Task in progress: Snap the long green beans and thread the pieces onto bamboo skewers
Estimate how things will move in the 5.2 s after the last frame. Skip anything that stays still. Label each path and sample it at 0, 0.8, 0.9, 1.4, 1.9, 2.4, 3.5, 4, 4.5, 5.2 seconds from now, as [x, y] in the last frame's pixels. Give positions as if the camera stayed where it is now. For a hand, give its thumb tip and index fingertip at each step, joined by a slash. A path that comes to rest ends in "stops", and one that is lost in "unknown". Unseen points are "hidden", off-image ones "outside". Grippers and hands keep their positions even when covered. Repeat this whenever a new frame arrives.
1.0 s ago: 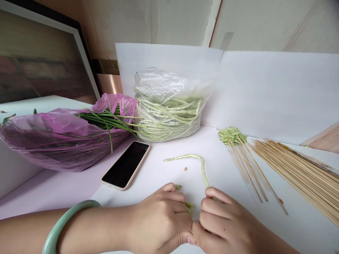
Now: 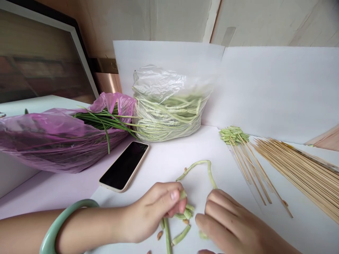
long green bean: [210, 171] [207, 171] [207, 171] [205, 195] [200, 211] [200, 228] [208, 195] [190, 222] [208, 202] [203, 217]
bunch of short bean pieces: [183, 195] [183, 205] [183, 204] [183, 200] [183, 208] [182, 220] [177, 199] [179, 208] [183, 206] [180, 209]
left hand: [184, 188]/[181, 215] [189, 187]/[196, 210] [195, 209]/[196, 212] [195, 228]/[197, 214] [203, 217]/[192, 240] [202, 236]/[183, 246] [175, 170]/[191, 204] [181, 176]/[198, 221] [193, 233]/[196, 228] [199, 227]/[185, 234]
right hand: [205, 243]/[204, 241] [197, 207]/[191, 227] [194, 208]/[190, 230] [200, 202]/[205, 198] [197, 206]/[201, 219] [202, 217]/[204, 238] [204, 195]/[205, 198] [202, 214]/[185, 224] [203, 207]/[202, 199] [202, 214]/[198, 226]

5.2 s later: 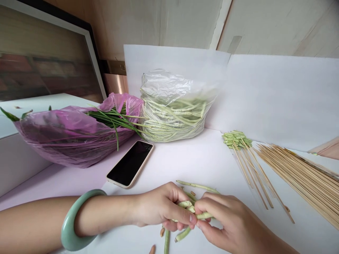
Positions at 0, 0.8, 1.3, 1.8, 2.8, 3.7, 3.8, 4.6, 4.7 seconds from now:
long green bean: [207, 214] [213, 205] [206, 185] [219, 192] [205, 209] [199, 220] [198, 227] [220, 209] [219, 203]
left hand: [204, 223]/[190, 229] [195, 203]/[194, 220] [191, 185]/[201, 211] [188, 180]/[201, 205] [201, 215]/[203, 220] [198, 230]/[186, 226] [196, 237]/[185, 233] [196, 217]/[198, 217] [193, 199]/[199, 208]
right hand: [206, 213]/[202, 223] [210, 207]/[209, 218] [222, 184]/[206, 183] [234, 190]/[221, 187] [210, 208]/[207, 203] [197, 218]/[207, 232] [195, 223]/[206, 229] [209, 203]/[210, 206] [208, 203]/[206, 207]

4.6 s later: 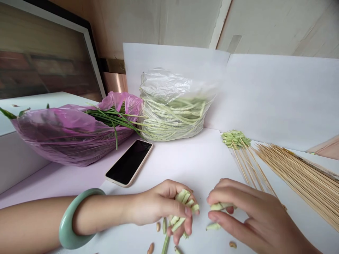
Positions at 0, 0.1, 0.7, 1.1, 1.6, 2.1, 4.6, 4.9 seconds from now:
long green bean: [218, 207] [217, 201] [200, 211] [191, 223] [195, 210] [195, 205] hidden [199, 196]
bunch of short bean pieces: [183, 208] [182, 205] [182, 205] [181, 208] [183, 208] [181, 211] [179, 210] [177, 200]
left hand: [194, 215]/[196, 215] [191, 197]/[198, 207] [185, 202]/[198, 212] [191, 216]/[197, 217] [194, 239]/[201, 220] [195, 219]/[198, 213] [203, 232]/[184, 241] [189, 175]/[191, 205]
right hand: [207, 201]/[208, 204] [207, 201]/[204, 205] [204, 207]/[192, 190] [197, 214]/[190, 200] [199, 213]/[201, 188] [198, 203]/[199, 207] [201, 217]/[200, 237] [201, 193]/[196, 202]

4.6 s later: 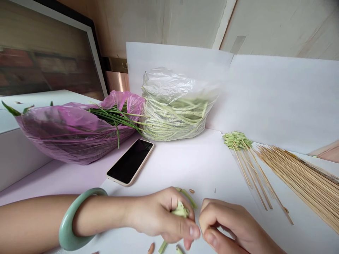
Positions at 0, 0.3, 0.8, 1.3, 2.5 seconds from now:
long green bean: hidden [201, 196] [203, 210] [209, 203] [196, 243]
bunch of short bean pieces: [181, 210] [179, 200] [179, 205] [181, 199] [182, 223]
left hand: [205, 233]/[186, 242] [191, 175]/[193, 206] [192, 178]/[195, 211] [203, 208]/[191, 219] [202, 253]/[185, 244]
right hand: [204, 218]/[202, 238] [203, 194]/[198, 203] [199, 207]/[188, 199] [202, 201]/[200, 201] [204, 242]/outside

